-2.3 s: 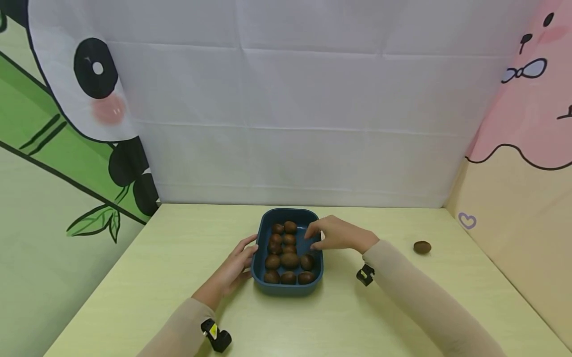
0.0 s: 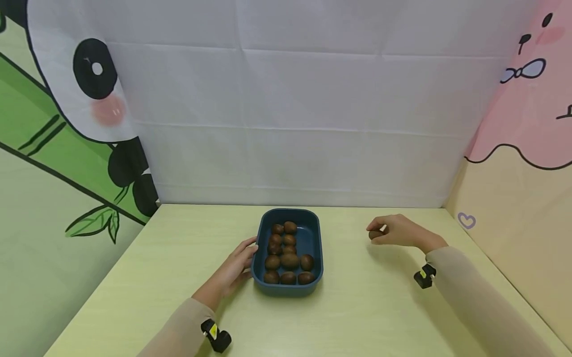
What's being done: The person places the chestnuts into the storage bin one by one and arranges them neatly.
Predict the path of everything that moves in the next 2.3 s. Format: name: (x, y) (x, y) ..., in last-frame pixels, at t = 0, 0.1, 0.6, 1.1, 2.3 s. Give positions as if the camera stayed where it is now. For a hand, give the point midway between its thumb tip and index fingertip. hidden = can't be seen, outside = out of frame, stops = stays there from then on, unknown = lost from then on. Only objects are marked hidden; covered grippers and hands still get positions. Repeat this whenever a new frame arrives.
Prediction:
brown chestnut: (376, 235) (367, 234) (323, 231) (304, 241) (304, 247)
right hand: (362, 237) (352, 236) (309, 236) (290, 243) (291, 247)

